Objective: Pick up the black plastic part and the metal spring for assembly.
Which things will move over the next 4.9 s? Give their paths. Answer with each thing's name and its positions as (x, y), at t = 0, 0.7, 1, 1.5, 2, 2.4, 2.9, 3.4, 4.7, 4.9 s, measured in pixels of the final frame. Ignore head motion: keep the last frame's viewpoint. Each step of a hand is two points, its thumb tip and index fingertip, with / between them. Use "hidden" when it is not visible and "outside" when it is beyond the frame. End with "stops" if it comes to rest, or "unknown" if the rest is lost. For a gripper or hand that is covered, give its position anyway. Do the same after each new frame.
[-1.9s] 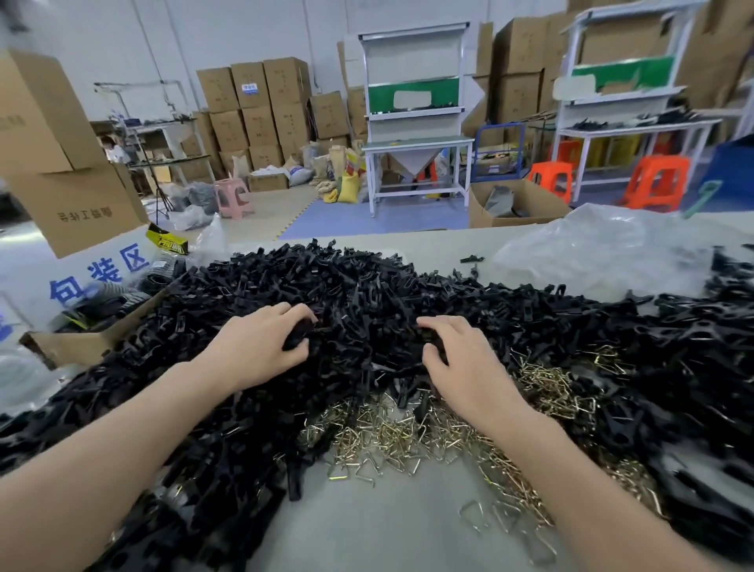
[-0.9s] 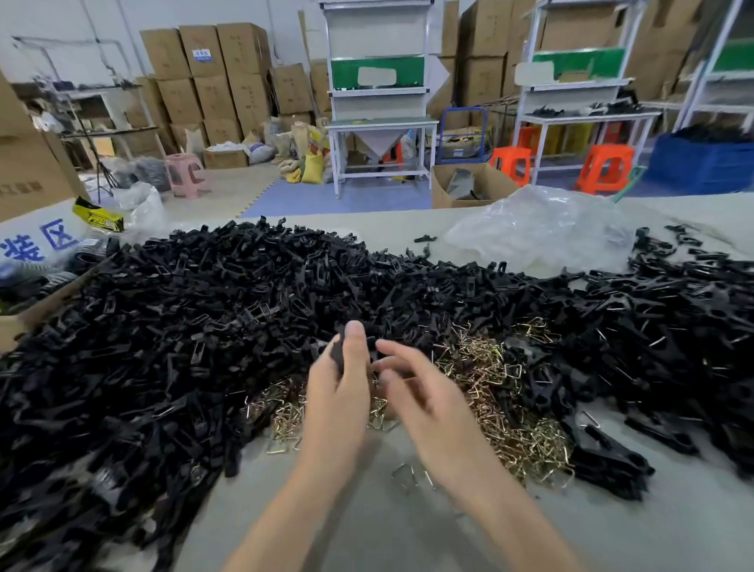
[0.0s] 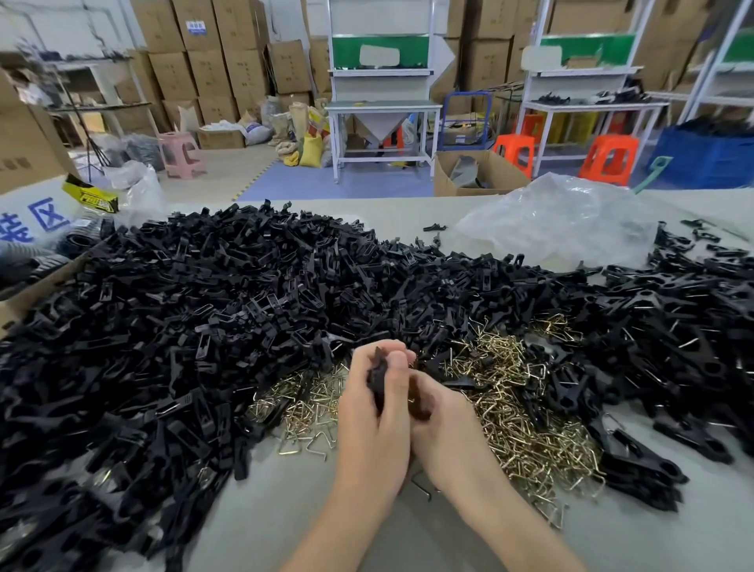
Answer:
black plastic clip half: (377, 380) (332, 345) (360, 348) (407, 353) (391, 353) (401, 362) (410, 366) (412, 365) (461, 332) (461, 332)
black plastic clip half: hidden (401, 367) (407, 351) (436, 358) (439, 361) (441, 362) (433, 367) (431, 367) (467, 338) (467, 338)
left hand: (399, 354)/(409, 349) (331, 350)/(361, 334) (398, 360)/(397, 323) (406, 365)/(405, 344) (403, 361)/(407, 341) (412, 369)/(431, 347) (410, 369)/(432, 349) (413, 372)/(430, 352) (440, 405)/(450, 407) (422, 392)/(439, 390)
right hand: (383, 399)/(375, 373) (407, 380)/(401, 362) (424, 361)/(413, 350) (427, 365)/(416, 346) (445, 355)/(425, 340) (447, 352)/(426, 336) (432, 361)/(411, 346) (428, 367)/(413, 348) (453, 354)/(457, 327) (452, 353)/(457, 326)

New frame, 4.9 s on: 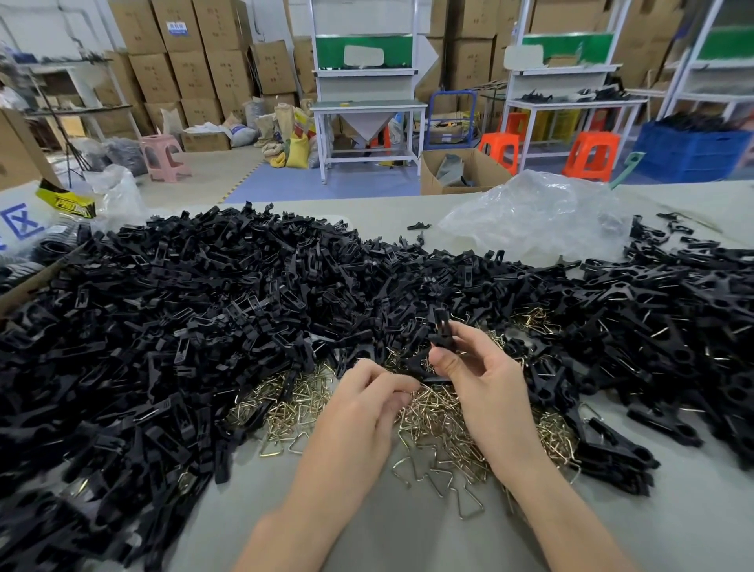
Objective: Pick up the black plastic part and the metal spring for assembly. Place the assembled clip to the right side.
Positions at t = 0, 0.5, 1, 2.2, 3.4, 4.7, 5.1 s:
black plastic clip half: (439, 329) (407, 351) (402, 361) (366, 398) (624, 217) hidden hidden
black plastic clip half: (445, 335) (412, 364) (406, 374) (382, 423) (628, 228) hidden hidden
left hand: (401, 390)/(418, 388) (371, 358)/(375, 367) (373, 360)/(376, 371) (401, 366)/(412, 413) (380, 360)/(415, 368) (284, 344)/(302, 323) (340, 355)/(362, 344)
right hand: (431, 350)/(435, 323) (410, 376)/(408, 345) (410, 383)/(402, 356) (378, 423)/(360, 395) (688, 225)/(579, 221) (402, 374)/(381, 358) (360, 408)/(340, 372)

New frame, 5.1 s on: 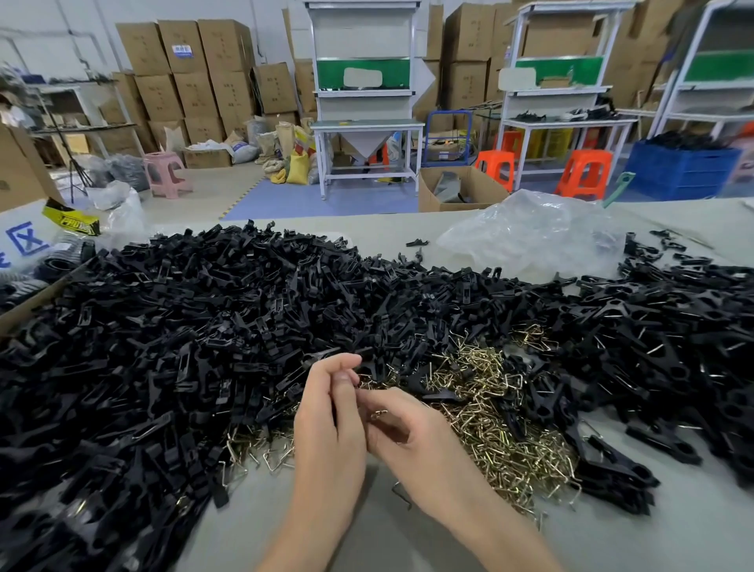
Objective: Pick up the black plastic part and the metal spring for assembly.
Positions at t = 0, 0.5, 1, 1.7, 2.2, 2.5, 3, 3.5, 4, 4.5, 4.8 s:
black plastic clip half: hidden hidden hidden (340, 383) (333, 406) (342, 392) (375, 378) (380, 370) (394, 380) (401, 383) (406, 372)
black plastic clip half: hidden hidden hidden (373, 366) (422, 368) (407, 380) (412, 392) (408, 395) (406, 395) (410, 398) (417, 385)
left hand: (340, 374)/(363, 363) (309, 360)/(331, 350) (291, 377)/(277, 390) (352, 375)/(344, 369) (357, 369)/(365, 394) (323, 363)/(358, 370) (387, 387)/(400, 370) (372, 381)/(382, 359) (387, 386)/(392, 373) (393, 392)/(405, 387) (375, 386)/(388, 371)
right hand: (360, 427)/(340, 391) (375, 408)/(356, 392) (405, 384)/(386, 368) (398, 377)/(385, 361) (403, 379)/(413, 352) (416, 378)/(409, 355) (416, 379)/(423, 339) (413, 377)/(409, 344) (409, 380)/(405, 350) (409, 382)/(404, 352) (427, 369)/(421, 352)

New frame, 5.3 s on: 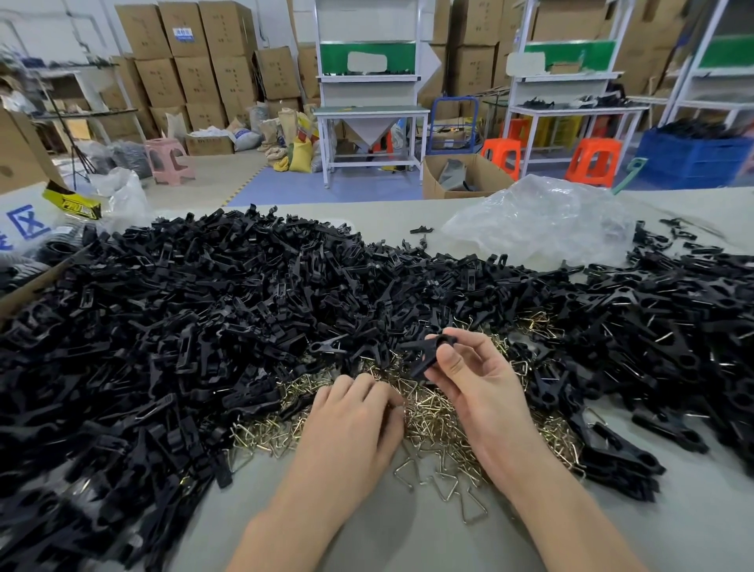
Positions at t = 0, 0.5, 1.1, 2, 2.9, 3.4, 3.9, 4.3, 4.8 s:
black plastic clip half: (423, 346) (419, 349) (421, 350) (415, 347) (400, 355) (407, 361) (360, 408) (361, 402) hidden
black plastic clip half: (425, 361) (420, 364) (426, 364) (418, 362) (408, 371) (410, 376) (387, 420) (385, 431) hidden
left hand: (403, 407)/(397, 408) (370, 366)/(381, 367) (361, 375)/(386, 352) (371, 368)/(381, 347) (389, 369)/(392, 344) (396, 363)/(420, 355) (398, 369)/(428, 370) (404, 367)/(423, 363) (395, 369)/(412, 370)
right hand: (439, 355)/(441, 334) (429, 359)/(434, 337) (438, 351)/(436, 336) (431, 356)/(431, 338) (419, 365)/(421, 348) (422, 359)/(404, 346) (385, 410)/(371, 390) (381, 413)/(366, 412) (375, 419)/(372, 370)

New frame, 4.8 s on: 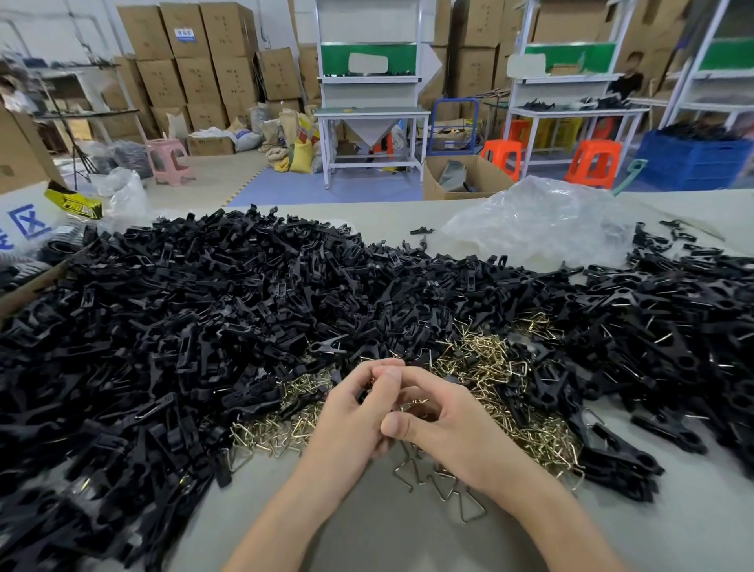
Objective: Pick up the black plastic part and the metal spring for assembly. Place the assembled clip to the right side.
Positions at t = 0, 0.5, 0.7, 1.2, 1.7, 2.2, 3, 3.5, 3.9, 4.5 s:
black plastic clip half: hidden hidden hidden (387, 408) (373, 400) (380, 401) hidden hidden hidden hidden
left hand: (394, 369)/(411, 371) (400, 368)/(410, 368) (405, 381)/(406, 358) (427, 395)/(428, 432) (404, 387)/(388, 433) (411, 386)/(431, 411) (262, 379)/(238, 354) (266, 374)/(274, 351) (301, 372)/(292, 346) (298, 334)/(325, 334)
right hand: (374, 419)/(371, 370) (370, 417)/(368, 360) (364, 446)/(357, 380) (403, 437)/(372, 395) (378, 440)/(367, 376) (375, 442)/(371, 391) (416, 362)/(400, 337) (414, 370)/(395, 347) (415, 373)/(395, 350) (409, 366)/(395, 345)

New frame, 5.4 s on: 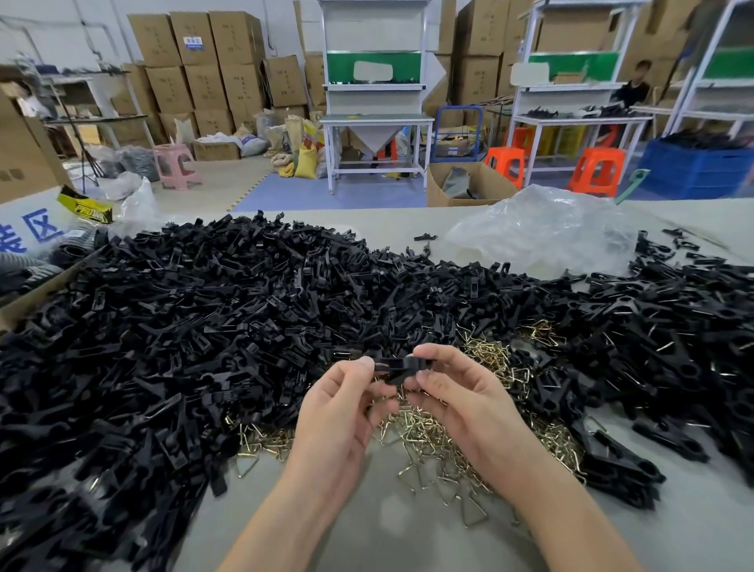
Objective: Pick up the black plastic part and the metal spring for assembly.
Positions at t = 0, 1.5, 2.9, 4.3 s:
black plastic clip half: (408, 366) (413, 374) (436, 363) (421, 373)
black plastic clip half: (379, 369) (401, 368) (433, 350) (415, 362)
left hand: (374, 361)/(384, 367) (390, 373)/(398, 373) (405, 398)/(404, 382) (401, 388)/(408, 397)
right hand: (412, 380)/(410, 356) (416, 379)/(411, 339) (444, 362)/(439, 339) (427, 367)/(420, 350)

